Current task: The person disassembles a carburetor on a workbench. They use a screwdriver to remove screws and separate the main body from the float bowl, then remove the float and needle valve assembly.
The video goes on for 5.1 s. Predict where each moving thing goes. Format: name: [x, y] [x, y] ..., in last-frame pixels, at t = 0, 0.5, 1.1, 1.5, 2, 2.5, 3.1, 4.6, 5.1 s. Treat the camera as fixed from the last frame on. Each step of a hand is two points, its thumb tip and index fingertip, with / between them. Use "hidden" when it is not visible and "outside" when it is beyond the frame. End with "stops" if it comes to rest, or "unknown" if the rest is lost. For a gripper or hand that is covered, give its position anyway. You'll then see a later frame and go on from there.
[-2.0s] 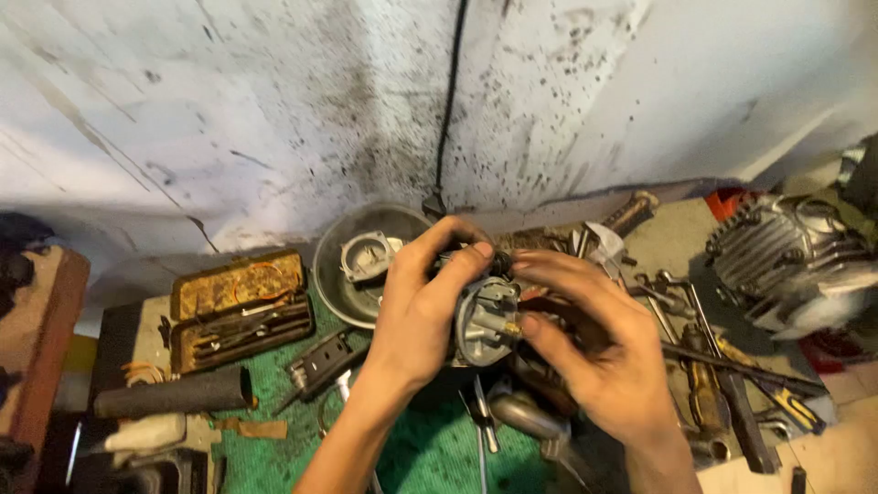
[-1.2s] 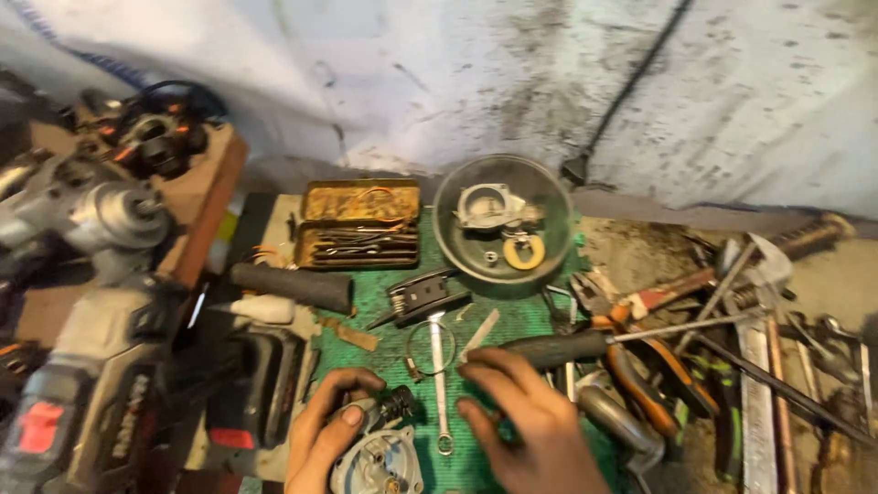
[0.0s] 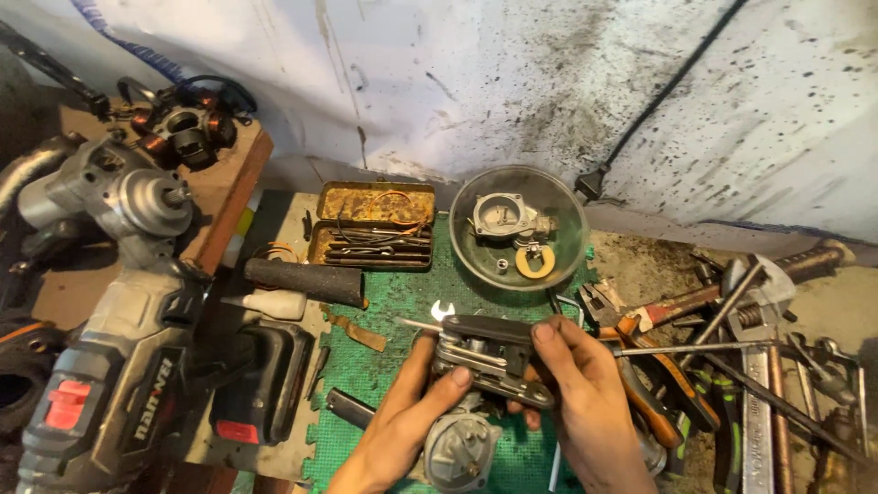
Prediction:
grey metal carburetor body: [457, 442] [476, 444] [495, 460] [500, 468] [499, 464] [484, 467] [506, 473] [489, 444] [448, 439]
black folding multi-tool: [491, 357] [507, 363] [522, 370] [524, 389] [514, 380] [513, 392] [515, 382] [500, 360] [476, 339]
small silver socket: hidden hidden hidden hidden hidden hidden hidden [539, 340] [515, 326]
left hand: [456, 369]/[451, 330] [463, 369]/[454, 345] [497, 401]/[484, 359] [495, 417]/[477, 362] [504, 404]/[493, 365] [495, 416]/[479, 354] [515, 416]/[477, 353] [483, 374]/[455, 327] [444, 398]/[422, 350]
right hand: [544, 328]/[524, 343] [564, 337]/[563, 313] [518, 408]/[534, 376] [539, 464]/[561, 437] [528, 436]/[539, 376] [548, 418]/[528, 370] [523, 377]/[537, 357] [558, 341]/[538, 330] [529, 327]/[509, 315]

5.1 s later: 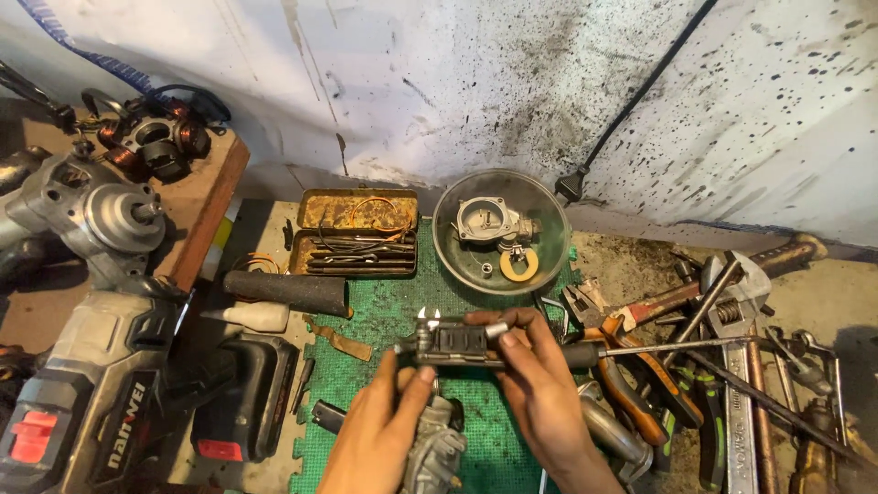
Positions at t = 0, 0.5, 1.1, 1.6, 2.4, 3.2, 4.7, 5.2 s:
grey metal carburetor body: [434, 446] [424, 424] [512, 242] [469, 205] [427, 173] [404, 255] [387, 258] [364, 261]
black folding multi-tool: [460, 344] [455, 335] [456, 364] [456, 364] [456, 364] [456, 364] [472, 322] [452, 316]
small silver socket: [497, 331] [514, 319] [604, 278] [542, 254] [507, 229] [508, 267] [484, 265] [484, 265]
brass carburetor jet: hidden [448, 472] [564, 284] [510, 234] hidden [424, 267] [402, 264] [380, 267]
left hand: [429, 405]/[405, 357] [393, 345]/[416, 321] [477, 156]/[504, 168] [418, 126]/[437, 133] [378, 107]/[395, 108] [368, 202]/[402, 212] [352, 212]/[382, 217] [315, 219]/[346, 218]
right hand: [511, 331]/[491, 320] [525, 327]/[513, 307] [609, 288]/[638, 249] [546, 260]/[567, 225] [501, 229]/[518, 195] [527, 262]/[517, 252] [499, 338]/[494, 307] [481, 308]/[477, 275]

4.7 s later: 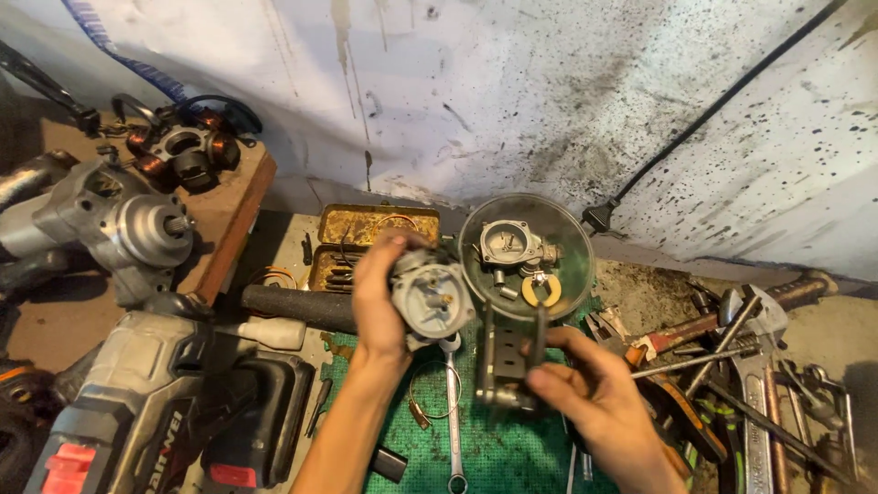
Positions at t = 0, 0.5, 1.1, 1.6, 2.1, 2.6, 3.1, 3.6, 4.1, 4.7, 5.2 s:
grey metal carburetor body: [429, 292] [406, 294] [410, 294] [436, 306] [435, 305] [479, 283] [461, 287] [438, 304] [438, 310] [450, 316] [445, 321]
black folding multi-tool: [510, 360] [494, 354] [480, 367] stops
orange-handled pliers: hidden [643, 382] [643, 382] [641, 374] [745, 401] [654, 372] [594, 375] [543, 391] [522, 402] [536, 409] [583, 429]
long black-handled screwdriver: [634, 375] [634, 375] [634, 375] [634, 375] [620, 408] [551, 352] stops
brass carburetor jet: [444, 299] [421, 301] [421, 310] [447, 324] [447, 323] [504, 303] [494, 304] [473, 324] [477, 348] [497, 361] [473, 354]
left hand: [398, 245]/[425, 250] [359, 250]/[388, 249] [367, 249]/[395, 245] [398, 264]/[424, 257] [397, 260]/[422, 256] [441, 233]/[462, 233] [421, 258]/[430, 245] [384, 300]/[395, 269] [379, 303]/[393, 271] [441, 326]/[428, 267] [420, 319]/[432, 252]
right hand: [539, 379]/[529, 343] [524, 348]/[515, 311] [504, 394]/[518, 359] [633, 429]/[649, 400] [792, 482]/[784, 420] [673, 405]/[665, 376] [599, 417]/[602, 361] [559, 396]/[569, 373] [535, 403]/[554, 378] [536, 412]/[558, 375] [583, 419]/[602, 400]

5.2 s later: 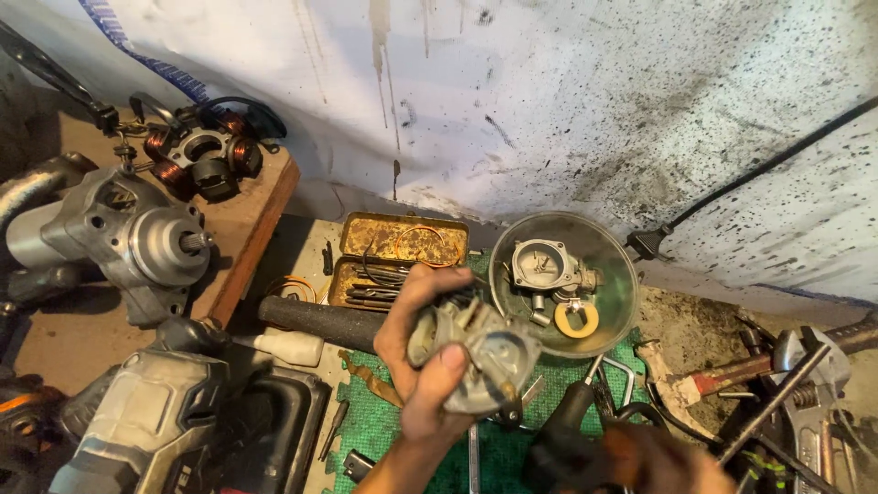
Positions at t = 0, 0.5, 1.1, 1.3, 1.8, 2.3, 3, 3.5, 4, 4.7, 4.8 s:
grey metal carburetor body: [477, 357] [499, 343] [491, 334] [471, 321] [466, 327] [470, 327] stops
orange-handled pliers: [604, 460] [715, 402] [675, 423] [671, 434] stops
brass carburetor jet: [509, 398] [521, 368] [515, 352] [514, 342] [505, 350] [510, 353] [516, 356] stops
left hand: [452, 355]/[462, 274] [481, 320]/[508, 268] [473, 311]/[492, 261] [469, 312]/[457, 257] [454, 325]/[450, 262] [466, 327]/[460, 264] stops
right hand: [604, 449]/[623, 428] [701, 442]/[758, 403] [663, 445]/[704, 393] [557, 391]/[575, 360] [499, 360]/[523, 346] [508, 363]/[526, 347] [505, 360]/[524, 347] [504, 364]/[522, 342] [508, 364]/[528, 345] stops

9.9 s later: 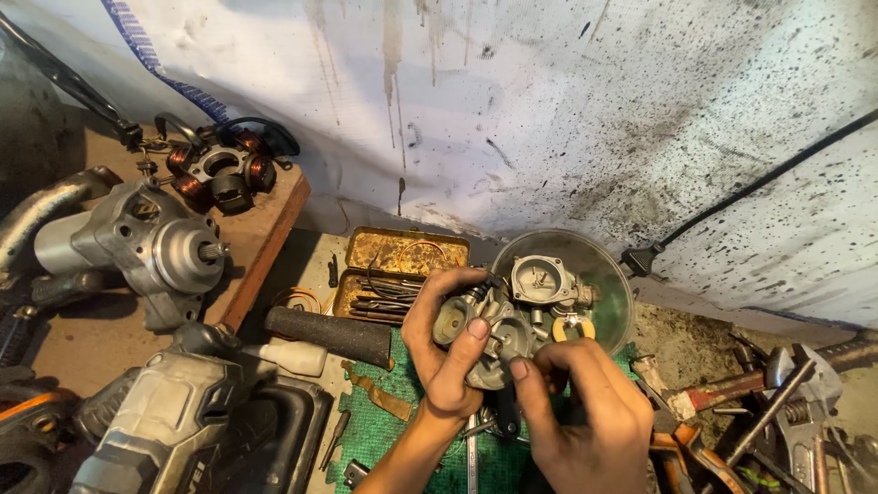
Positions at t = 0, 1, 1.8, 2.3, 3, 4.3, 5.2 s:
brass carburetor jet: [530, 362] [532, 361] [554, 363] [575, 317] hidden hidden hidden
left hand: [481, 326]/[479, 276] [481, 328]/[477, 275] [463, 324]/[467, 270] [447, 313]/[461, 260] [465, 289]/[493, 250] [476, 354]/[487, 295] [475, 361]/[498, 307]
right hand: [518, 364]/[541, 359] [524, 361]/[540, 365] [576, 374]/[572, 349] [587, 324]/[595, 298] [541, 368]/[539, 306] [558, 351]/[557, 332] [537, 341]/[545, 308]

